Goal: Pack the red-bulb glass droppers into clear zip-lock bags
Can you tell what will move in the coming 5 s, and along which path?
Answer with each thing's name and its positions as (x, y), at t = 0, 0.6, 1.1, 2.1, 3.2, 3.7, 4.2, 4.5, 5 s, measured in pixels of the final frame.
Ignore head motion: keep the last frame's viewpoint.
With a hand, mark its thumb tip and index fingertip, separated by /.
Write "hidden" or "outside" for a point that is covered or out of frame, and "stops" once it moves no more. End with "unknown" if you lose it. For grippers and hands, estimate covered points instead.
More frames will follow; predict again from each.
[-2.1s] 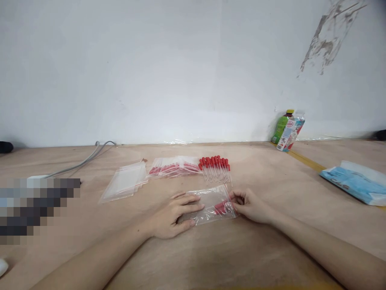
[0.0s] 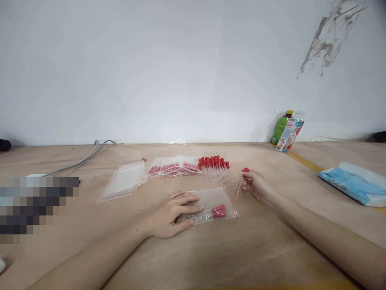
red-bulb glass dropper: (242, 182) (223, 197) (210, 207) (210, 209) hidden hidden hidden hidden hidden
red-bulb glass dropper: hidden hidden (229, 171) (244, 179) (211, 203) stops
red-bulb glass dropper: hidden hidden hidden hidden hidden hidden (224, 167) (226, 167) (238, 171)
right hand: (243, 173)/(244, 171) (230, 196)/(234, 191) (225, 195)/(225, 199) (244, 175)/(246, 163) (224, 199)/(224, 198) (221, 201)/(224, 206) (225, 163)/(225, 161) (223, 159)/(223, 162) (244, 160)/(243, 164)

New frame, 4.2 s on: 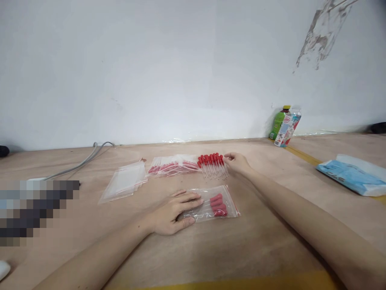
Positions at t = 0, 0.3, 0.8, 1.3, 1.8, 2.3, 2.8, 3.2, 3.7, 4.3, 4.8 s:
clear zip-lock bag: (210, 205) (211, 204) (211, 204) (211, 203) (211, 204) (208, 204) (208, 204) (210, 203) (212, 160) (191, 162) (191, 161)
red-bulb glass dropper: (224, 164) (225, 164) (238, 168) (226, 187) (211, 199) (207, 197) (206, 197) hidden hidden hidden hidden
left hand: (193, 222)/(205, 202) (193, 222)/(205, 202) (193, 222)/(205, 202) (194, 222)/(204, 200) (193, 220)/(203, 197) (194, 221)/(203, 197) (193, 221)/(204, 199) (193, 220)/(204, 198) (189, 205)/(194, 193) (144, 177)/(133, 176) (137, 181)/(134, 182)
right hand: (224, 160)/(224, 158) (222, 156)/(222, 159) (243, 156)/(242, 160) (237, 178)/(239, 180) (225, 193)/(225, 190) (219, 191)/(217, 195) (221, 185)/(221, 189) (219, 191)/(220, 195) (221, 155)/(222, 154) (204, 164)/(206, 171) (223, 162)/(223, 163)

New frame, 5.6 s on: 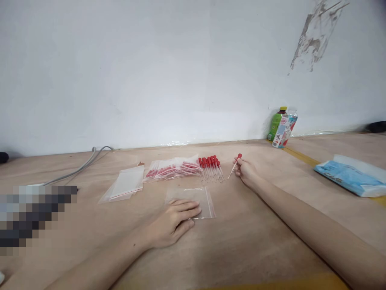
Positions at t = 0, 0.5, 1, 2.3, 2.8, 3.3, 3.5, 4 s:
clear zip-lock bag: (191, 203) (188, 202) (188, 201) (189, 204) (188, 201) (202, 200) stops
red-bulb glass dropper: (235, 166) (227, 186) (227, 185) (206, 203) (200, 202) (210, 201) (208, 201) (205, 204)
left hand: (192, 220)/(203, 209) (192, 215)/(200, 200) (193, 215)/(200, 198) (188, 212)/(197, 199) (192, 210)/(199, 197) (191, 211)/(199, 201) stops
right hand: (236, 158)/(235, 160) (229, 179)/(234, 175) (229, 180)/(235, 177) (212, 207)/(215, 204) (208, 205)/(207, 199) (220, 198)/(222, 197) (221, 195)/(222, 194) (218, 203)/(219, 203)

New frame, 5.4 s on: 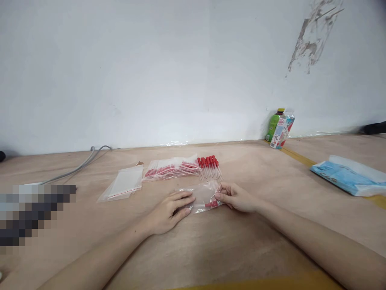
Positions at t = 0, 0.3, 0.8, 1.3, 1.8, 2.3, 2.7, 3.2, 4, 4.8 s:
red-bulb glass dropper: hidden hidden (218, 168) (227, 166) (218, 188) (208, 198) (204, 203) stops
red-bulb glass dropper: hidden hidden hidden hidden hidden hidden hidden (218, 167) (224, 168) (225, 185)
right hand: (215, 197)/(217, 198) (221, 190)/(220, 188) (214, 157)/(215, 157) (229, 151)/(230, 154) (229, 181)/(231, 182) (221, 196)/(220, 194) (219, 192)/(218, 195) (217, 163)/(219, 164) (221, 163)/(223, 156) (232, 179)/(233, 176)

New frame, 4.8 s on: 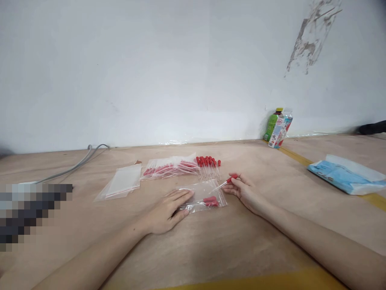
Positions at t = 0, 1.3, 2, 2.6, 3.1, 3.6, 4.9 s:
red-bulb glass dropper: (224, 184) (201, 197) (201, 198) (201, 198) (201, 198) (201, 198) hidden
red-bulb glass dropper: (220, 169) (220, 169) (220, 168) (237, 171) (233, 178) (219, 184) (200, 196)
right hand: (231, 177)/(232, 175) (213, 191)/(213, 195) (217, 163)/(221, 165) (231, 162)/(232, 161) (238, 169)/(245, 169) (226, 178)/(231, 177) (217, 165)/(217, 163)

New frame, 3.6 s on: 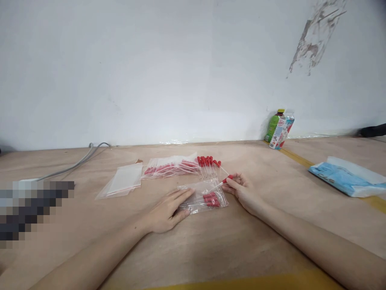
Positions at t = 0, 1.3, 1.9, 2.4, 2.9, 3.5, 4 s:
red-bulb glass dropper: (220, 184) (201, 196) (201, 196) (201, 196) hidden hidden hidden
red-bulb glass dropper: (224, 169) (221, 167) (230, 169) (224, 182) (211, 189) (201, 195) (201, 195)
left hand: (188, 211)/(195, 191) (189, 214)/(198, 196) stops
right hand: (227, 178)/(232, 177) (218, 165)/(218, 163) (229, 161)/(231, 156) (231, 175)/(235, 173) (216, 189)/(220, 187) (212, 192)/(214, 192) (213, 194)/(215, 197)

